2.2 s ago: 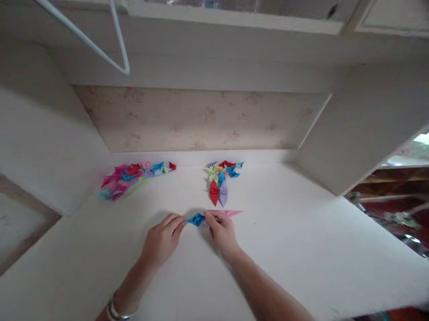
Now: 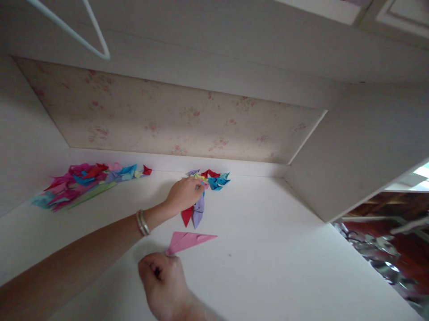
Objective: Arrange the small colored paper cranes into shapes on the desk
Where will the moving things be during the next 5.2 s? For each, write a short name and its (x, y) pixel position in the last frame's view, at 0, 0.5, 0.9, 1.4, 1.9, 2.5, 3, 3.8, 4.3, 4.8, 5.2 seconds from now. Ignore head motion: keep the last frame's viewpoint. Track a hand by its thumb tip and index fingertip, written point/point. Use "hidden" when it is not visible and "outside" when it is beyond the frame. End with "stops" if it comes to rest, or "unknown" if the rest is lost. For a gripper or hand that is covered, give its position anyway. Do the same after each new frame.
blue paper crane: (127, 170) (127, 170) (127, 170) (127, 170) (127, 170) (146, 211) (143, 243) (141, 239) stops
left hand: (204, 185)/(202, 192) (124, 246)/(106, 264) (123, 256)/(108, 270) (127, 262)/(108, 280) (126, 258)/(109, 274) (130, 237)/(117, 257) (125, 244)/(133, 248) (119, 241)/(128, 240) (115, 244)/(125, 246) (118, 244)/(127, 245) (121, 245)/(127, 251)
right hand: (147, 267)/(139, 283) (141, 264)/(136, 276) (134, 230)/(134, 238) (133, 174)/(131, 172) (130, 171)/(133, 171) (147, 212)/(155, 219) (142, 251)/(157, 245) (140, 250)/(152, 238) (141, 250)/(145, 250) (143, 248)/(144, 250) (146, 246)/(147, 247)

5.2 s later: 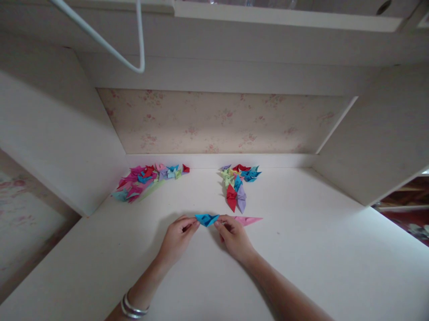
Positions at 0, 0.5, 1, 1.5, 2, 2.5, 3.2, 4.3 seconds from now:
blue paper crane: (206, 219) (208, 221) (208, 220) (207, 220) (208, 220) (207, 219) (210, 222) (264, 179)
right hand: (216, 222)/(214, 225) (215, 223)/(215, 227) (215, 223)/(215, 228) (215, 223)/(217, 231) (215, 222)/(218, 229) (216, 219)/(217, 225) (220, 215)/(219, 220) (270, 178)/(268, 178)

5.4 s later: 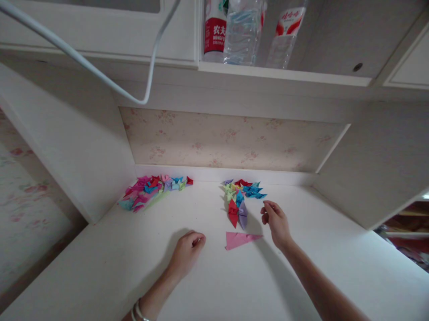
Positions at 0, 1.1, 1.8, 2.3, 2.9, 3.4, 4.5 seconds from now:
left hand: (204, 238)/(207, 242) (203, 237)/(202, 237) (204, 238)/(204, 237) (204, 238)/(204, 239) (204, 239)/(205, 239) (204, 239)/(205, 240) (185, 195)/(184, 193)
right hand: (265, 203)/(263, 204) (222, 251)/(217, 255) (221, 252)/(217, 256) (220, 254)/(215, 257) (220, 255)/(216, 257) (220, 255)/(214, 257) (216, 260)/(211, 265)

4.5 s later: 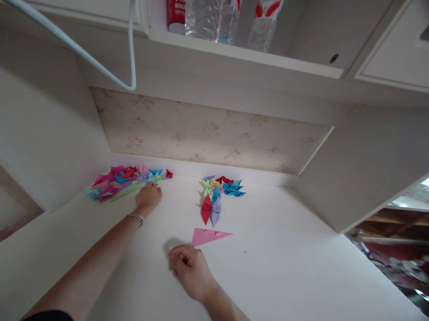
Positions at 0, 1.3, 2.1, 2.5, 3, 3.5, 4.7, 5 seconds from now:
light green paper crane: (159, 177) (159, 177) (164, 183) (165, 186) (167, 188) (191, 225) (201, 234) (211, 203)
left hand: (159, 188)/(159, 186) (160, 188)/(161, 185) (159, 186)/(160, 186) (159, 186)/(159, 185) (160, 186)/(159, 187) (178, 219)/(178, 217) (190, 234)/(190, 239) (202, 204)/(200, 206)
right hand: (173, 256)/(168, 261) (171, 261)/(165, 268) (171, 259)/(165, 268) (172, 255)/(167, 259) (173, 251)/(169, 254) (199, 228)/(195, 238) (212, 223)/(207, 228) (206, 227)/(200, 231)

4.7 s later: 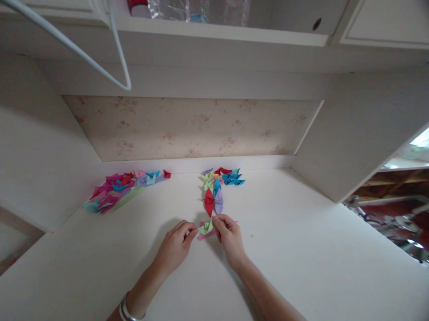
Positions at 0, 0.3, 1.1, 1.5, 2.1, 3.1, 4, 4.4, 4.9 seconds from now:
light green paper crane: (206, 227) (211, 196) (246, 169) (243, 170) stops
pale blue paper crane: (150, 179) (150, 179) (150, 179) (150, 179) (150, 179) (150, 179) (201, 179) (232, 188) (226, 188)
left hand: (196, 229)/(196, 234) (202, 199)/(201, 201) (242, 167)/(240, 166) (239, 163)/(238, 165) (173, 222)/(162, 232) (171, 236)/(165, 244) (172, 235)/(161, 240) stops
right hand: (215, 215)/(211, 221) (210, 220)/(205, 225) (199, 230)/(196, 239) (202, 231)/(197, 239) (199, 229)/(197, 237) (150, 177)/(150, 182) (207, 179)/(208, 183) (238, 189)/(236, 191) (232, 188)/(229, 187)

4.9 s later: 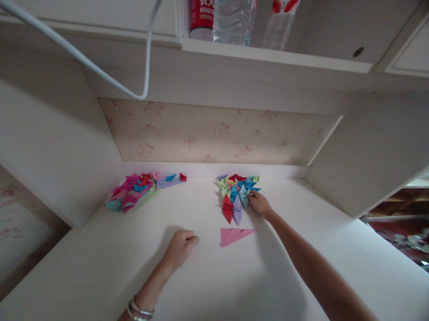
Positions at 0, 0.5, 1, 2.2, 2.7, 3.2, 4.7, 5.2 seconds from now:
right hand: (250, 196)/(246, 195) (246, 219)/(243, 219) (209, 254)/(203, 257) (208, 258)/(202, 261) (208, 257)/(202, 258) (207, 256)/(202, 258) (193, 208)/(193, 202) (178, 181)/(181, 178)

